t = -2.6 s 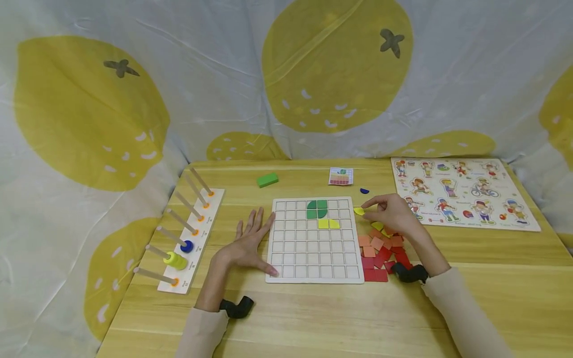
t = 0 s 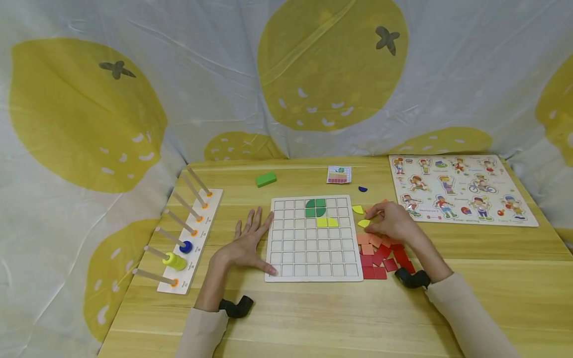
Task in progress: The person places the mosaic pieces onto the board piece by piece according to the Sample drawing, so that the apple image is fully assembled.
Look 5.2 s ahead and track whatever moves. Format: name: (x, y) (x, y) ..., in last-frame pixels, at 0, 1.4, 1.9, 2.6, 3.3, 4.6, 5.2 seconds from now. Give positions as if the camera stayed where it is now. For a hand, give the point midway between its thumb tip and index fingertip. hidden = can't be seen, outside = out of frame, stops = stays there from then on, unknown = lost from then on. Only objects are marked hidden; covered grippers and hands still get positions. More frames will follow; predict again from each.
yellow quarter-circle tile: (364, 223) (311, 223) stops
yellow quarter-circle tile: (357, 209) (357, 209) (357, 209) (357, 209) (361, 213) (315, 220) (300, 223)
right hand: (360, 226) (305, 225) (320, 218) (358, 209) (357, 213) (312, 223) (295, 225)

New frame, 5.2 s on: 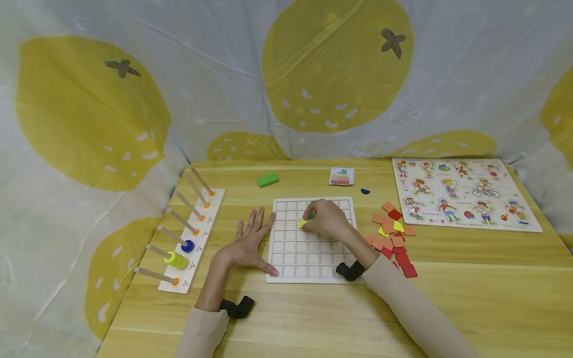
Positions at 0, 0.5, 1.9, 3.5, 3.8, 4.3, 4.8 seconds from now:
yellow square tile: (383, 232) (383, 232) (384, 233) (299, 224) (293, 224) stops
right hand: (297, 226) (296, 226) (381, 234) (298, 227) (289, 226) (287, 226) (328, 218)

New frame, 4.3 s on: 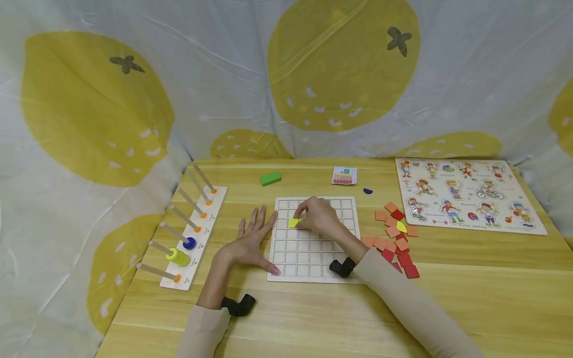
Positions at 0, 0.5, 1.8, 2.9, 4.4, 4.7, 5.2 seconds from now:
yellow quarter-circle tile: (401, 227) (401, 227) (398, 231) (390, 237) (398, 235) (398, 235) (349, 225)
right hand: (289, 224) (330, 218) (395, 235) (389, 241) (393, 237) (395, 236) (345, 227)

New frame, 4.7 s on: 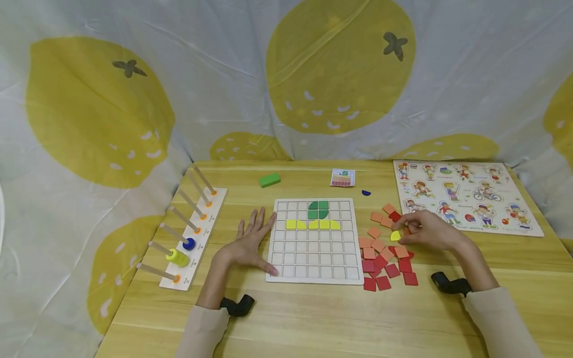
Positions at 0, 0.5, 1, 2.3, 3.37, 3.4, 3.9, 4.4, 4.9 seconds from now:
yellow quarter-circle tile: (396, 236) (347, 227) (282, 221) stops
right hand: (392, 237) (343, 228) (278, 224) (336, 200) (360, 197) (360, 198) (359, 202) stops

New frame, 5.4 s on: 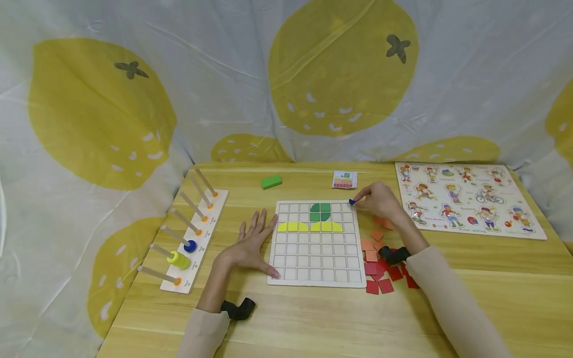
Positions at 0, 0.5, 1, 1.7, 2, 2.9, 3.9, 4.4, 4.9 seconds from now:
blue semicircle tile: (352, 202) (304, 217) stops
orange square tile: (377, 235) (377, 235) (377, 235) (377, 235) (377, 235) (377, 235) (375, 234) (342, 234) (339, 236)
right hand: (347, 206) (302, 221) (299, 219) (298, 220) (298, 219) (374, 225) (371, 237) (342, 234) (335, 237)

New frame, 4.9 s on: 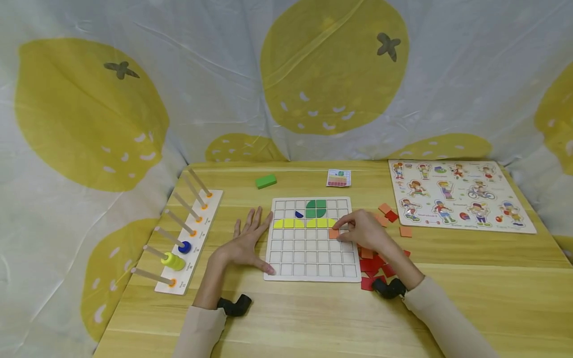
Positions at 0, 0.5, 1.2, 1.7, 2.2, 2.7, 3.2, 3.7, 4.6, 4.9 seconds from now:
orange square tile: (384, 209) (385, 208) (380, 209) (379, 211) (336, 230) (323, 233) (322, 234) (322, 234) (322, 234) hidden
orange square tile: (372, 216) (372, 216) (372, 216) (372, 216) (372, 216) (372, 216) (372, 217) (372, 217) (328, 232) (314, 233)
right hand: (330, 235) (377, 212) (378, 211) (376, 213) (334, 230) (320, 235) (331, 228) (370, 220) (325, 233) (309, 235)

